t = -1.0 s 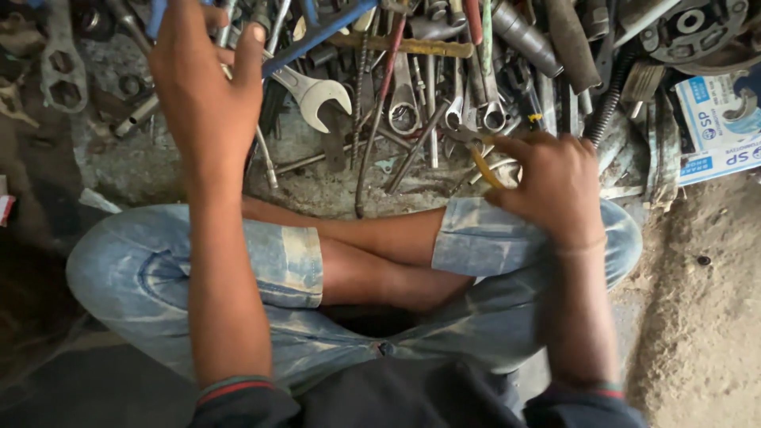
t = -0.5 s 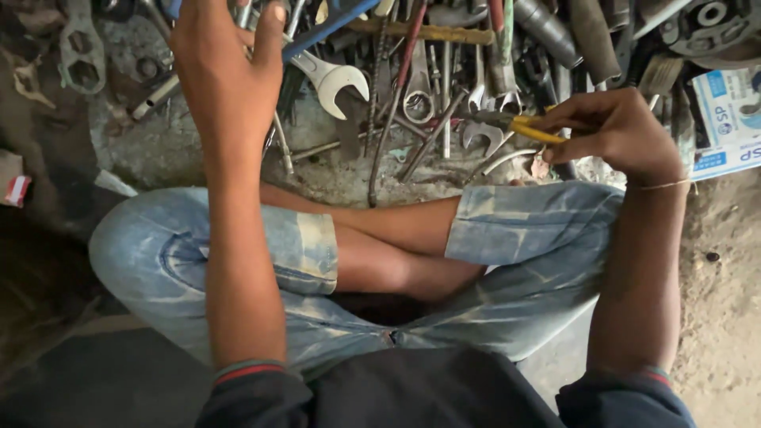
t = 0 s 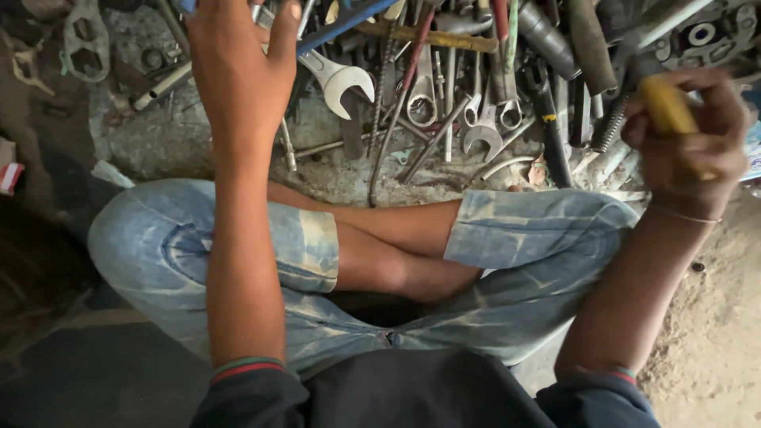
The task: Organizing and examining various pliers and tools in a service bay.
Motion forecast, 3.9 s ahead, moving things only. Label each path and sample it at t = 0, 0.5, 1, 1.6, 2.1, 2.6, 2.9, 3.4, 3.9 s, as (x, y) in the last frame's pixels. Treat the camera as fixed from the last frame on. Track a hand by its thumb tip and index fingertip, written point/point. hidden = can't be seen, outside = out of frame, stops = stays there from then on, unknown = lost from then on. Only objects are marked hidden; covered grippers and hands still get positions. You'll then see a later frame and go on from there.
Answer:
yellow-handled pliers: (664, 101) (686, 60) (574, 95) (565, 98) (563, 104) (552, 102) (565, 104) (628, 101) (518, 90)
left hand: (291, 12)/(264, 2) (294, 8)/outside (303, 11)/outside (303, 2)/outside outside outside (304, 8)/outside (309, 5)/outside (317, 4)/outside
right hand: (652, 143)/(645, 111) (745, 146)/(666, 30) (622, 109)/(564, 85) (607, 111)/(554, 92) (598, 115)/(551, 100) (573, 129)/(554, 107) (587, 134)/(571, 113) (616, 154)/(620, 117) (525, 153)/(528, 113)

